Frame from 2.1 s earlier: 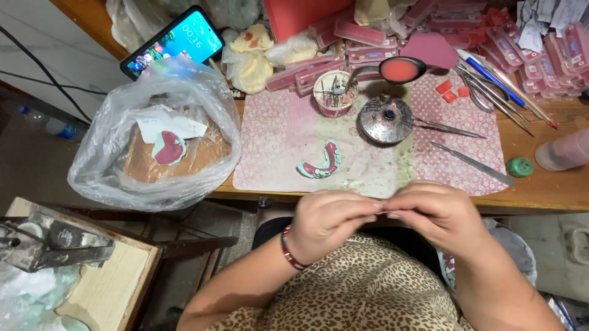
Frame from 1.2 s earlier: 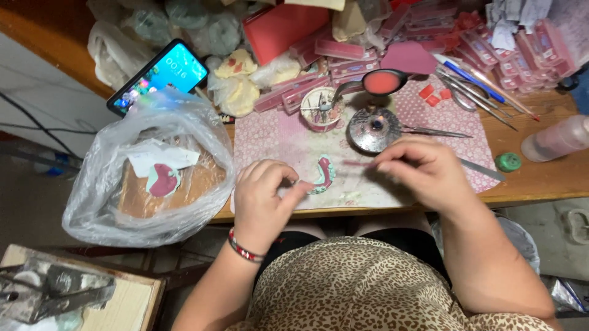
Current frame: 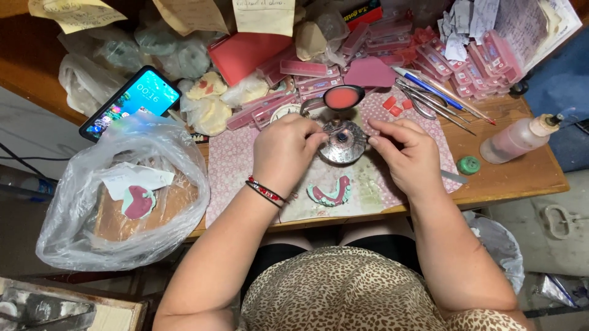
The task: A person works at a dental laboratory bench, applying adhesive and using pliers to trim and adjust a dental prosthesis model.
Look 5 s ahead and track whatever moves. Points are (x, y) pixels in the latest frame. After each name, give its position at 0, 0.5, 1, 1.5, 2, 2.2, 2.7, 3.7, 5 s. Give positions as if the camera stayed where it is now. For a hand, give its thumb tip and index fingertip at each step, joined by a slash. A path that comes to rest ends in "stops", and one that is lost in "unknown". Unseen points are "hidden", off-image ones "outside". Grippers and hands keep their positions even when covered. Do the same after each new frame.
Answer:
green lower dental model with pink wax: (329, 193) (329, 193) (334, 195) (336, 195) (337, 194) (340, 195) stops
thin pink wax strip: (348, 134) (346, 172) (338, 191) hidden hidden hidden hidden hidden hidden
left hand: (325, 138)/(321, 135) (337, 177)/(337, 175) (328, 185)/(322, 189) (327, 189)/(325, 193) (338, 204)/(333, 187) (340, 203)/(333, 195) (342, 193)/(333, 193) (341, 208)/(331, 190) (339, 193)/(334, 192)
right hand: (369, 139)/(371, 123) (354, 168)/(350, 164) (349, 182)/(345, 183) (353, 181)/(344, 185) (349, 178)/(346, 183) (350, 177)/(345, 182) (360, 182)/(347, 183) (348, 196)/(345, 190) (347, 196)/(340, 181)

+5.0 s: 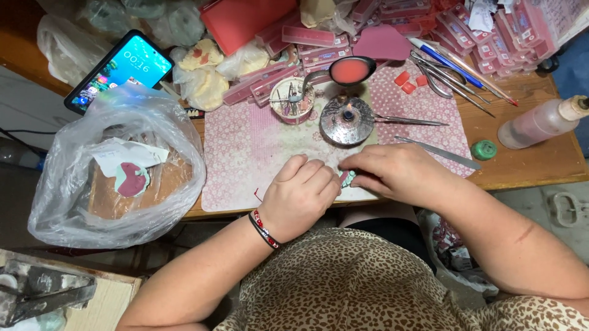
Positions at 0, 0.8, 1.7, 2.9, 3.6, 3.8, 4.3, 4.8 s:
green lower dental model with pink wax: (344, 178) (345, 175) (340, 180) (343, 151) (343, 147) (343, 146) (340, 147) (338, 155)
plastic alcohol torch bottle: (539, 123) (539, 123) (539, 123) (385, 184) (369, 183) (369, 182) (375, 182) (456, 158)
left hand: (342, 180)/(336, 178) (347, 183)/(334, 182) (350, 195)/(322, 154) (348, 165)/(317, 127) (346, 160)/(318, 128) (344, 159)/(316, 128) (347, 156)/(310, 125) (351, 169)/(321, 135)
right hand: (350, 182)/(344, 166) (351, 187)/(344, 151) (360, 183)/(361, 163) (371, 207)/(394, 163) (358, 205)/(378, 164) (358, 203)/(377, 163) (366, 200)/(382, 165) (429, 174)/(467, 149)

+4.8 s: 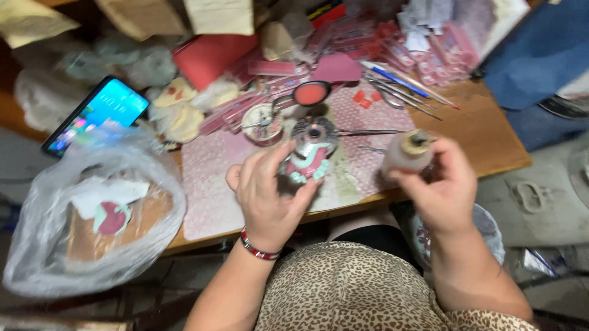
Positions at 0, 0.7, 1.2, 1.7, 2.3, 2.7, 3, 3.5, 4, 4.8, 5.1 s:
green lower dental model with pink wax: (306, 164) (339, 179) (341, 183) (338, 188) (334, 179) (330, 177) (330, 176) (334, 179) (333, 185) stops
plastic alcohol torch bottle: (408, 154) (490, 120) stops
left hand: (320, 175)/(289, 147) (352, 200)/(328, 162) (352, 204)/(332, 160) (335, 182)/(333, 167) (322, 176)/(325, 166) (323, 178)/(326, 165) (321, 179)/(325, 164) (327, 181)/(329, 166) (324, 179)/(321, 173) stops
right hand: (391, 172)/(419, 147) (483, 151)/(498, 149) (361, 193)/(353, 188) (358, 193)/(349, 191) (352, 210)/(353, 162) (335, 196)/(351, 179) (336, 190)/(352, 174) (339, 192)/(358, 171) (335, 201)/(334, 189) (337, 199)/(338, 183) (346, 198)/(344, 181)

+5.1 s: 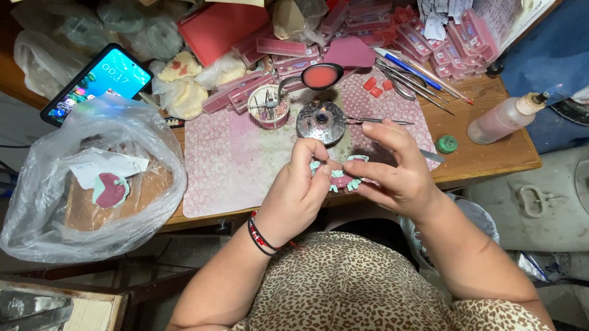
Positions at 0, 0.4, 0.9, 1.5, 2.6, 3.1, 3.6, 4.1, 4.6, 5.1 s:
green lower dental model with pink wax: (339, 176) (331, 169) (310, 166) (228, 146) (275, 163) (269, 167) stops
wooden tool drawer: hidden hidden hidden (380, 194) (390, 198) (427, 260) (434, 292) stops
red and black cutting pliers: hidden hidden hidden hidden hidden (439, 234) (437, 242) (477, 223) (536, 250) (549, 257)
long curved metal wire: hidden hidden hidden hidden hidden hidden hidden hidden (429, 211) (446, 241)
left hand: (324, 167)/(324, 158) (315, 162)/(318, 153) (296, 161)/(296, 151) (209, 149)/(207, 136) (263, 160)/(263, 148) (295, 218)/(289, 200) (370, 237)/(371, 235) (362, 222)/(364, 219) (375, 215)/(389, 220) (406, 247)/(414, 243)
right hand: (348, 186)/(347, 169) (338, 183)/(332, 175) (324, 178)/(307, 165) (243, 229)/(241, 172) (396, 217)/(395, 196) (431, 319)/(423, 313) (424, 265)/(441, 251) (469, 243)/(468, 242) (483, 259)/(493, 240) (491, 277)/(486, 251)

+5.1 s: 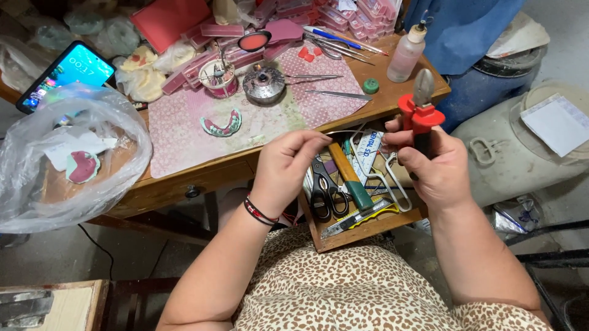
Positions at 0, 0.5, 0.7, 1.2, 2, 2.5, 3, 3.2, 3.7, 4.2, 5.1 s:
red and black cutting pliers: (421, 116) (425, 122) (420, 144) (393, 138) (398, 144) (411, 138) (416, 130) (414, 121) (386, 155) (357, 164) (358, 165)
long curved metal wire: (354, 131) (308, 210) (393, 214) (317, 184) (355, 156) (352, 151) (351, 155) (347, 159) (303, 88) (238, 110) (267, 102)
left hand: (323, 139)/(330, 136) (322, 142)/(332, 139) (335, 142)/(345, 146) (349, 154)/(361, 148) (332, 151)/(336, 148) (316, 143)/(319, 148) (311, 172)/(317, 168) (316, 171)/(322, 170) (312, 156)/(318, 131) (324, 168)/(340, 139) (321, 173)/(341, 147)
right hand: (394, 153)/(391, 138) (387, 144)/(391, 134) (371, 163)/(383, 138) (364, 165)/(373, 159) (372, 168)/(383, 166) (379, 161)/(389, 162) (385, 153)/(393, 154) (384, 148)/(391, 146) (381, 183)/(381, 178) (383, 188)/(358, 172) (380, 186)/(357, 176)

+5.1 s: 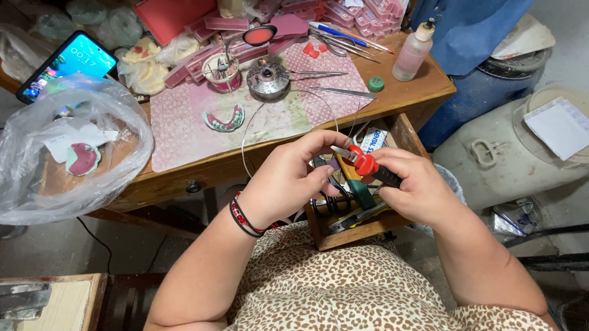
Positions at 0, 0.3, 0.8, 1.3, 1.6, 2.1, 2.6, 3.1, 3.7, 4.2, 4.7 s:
wooden tool drawer: (364, 184) (364, 184) (364, 184) (364, 184) (364, 184) (374, 171) (366, 181) (358, 166) (337, 137) stops
red and black cutting pliers: (364, 163) (364, 162) (365, 162) (368, 173) (379, 177) (444, 144) (383, 156) (375, 145) hidden hidden hidden
long curved metal wire: (274, 96) (273, 96) (273, 96) (253, 97) (259, 109) hidden hidden hidden hidden hidden hidden
short piece of metal wire: hidden hidden hidden hidden hidden hidden hidden (283, 172) (210, 139) (210, 115) (215, 113)
left hand: (327, 169)/(348, 143) (327, 170)/(346, 143) (326, 170)/(346, 142) (351, 162)/(349, 167) (368, 163)/(364, 176) (379, 215)/(370, 214) (346, 175)/(344, 171) (274, 176)/(271, 188) (201, 147)/(203, 143) (201, 115)/(201, 114) (204, 116)/(205, 115)
right hand: (385, 185)/(363, 173) (385, 184)/(363, 173) (388, 184)/(367, 175) (392, 187)/(364, 162) (389, 182)/(377, 163) (452, 175)/(449, 138) (374, 176)/(399, 147) (383, 203)/(384, 153) (342, 57)/(344, 56) (348, 45)/(349, 43) (362, 44)/(344, 21)

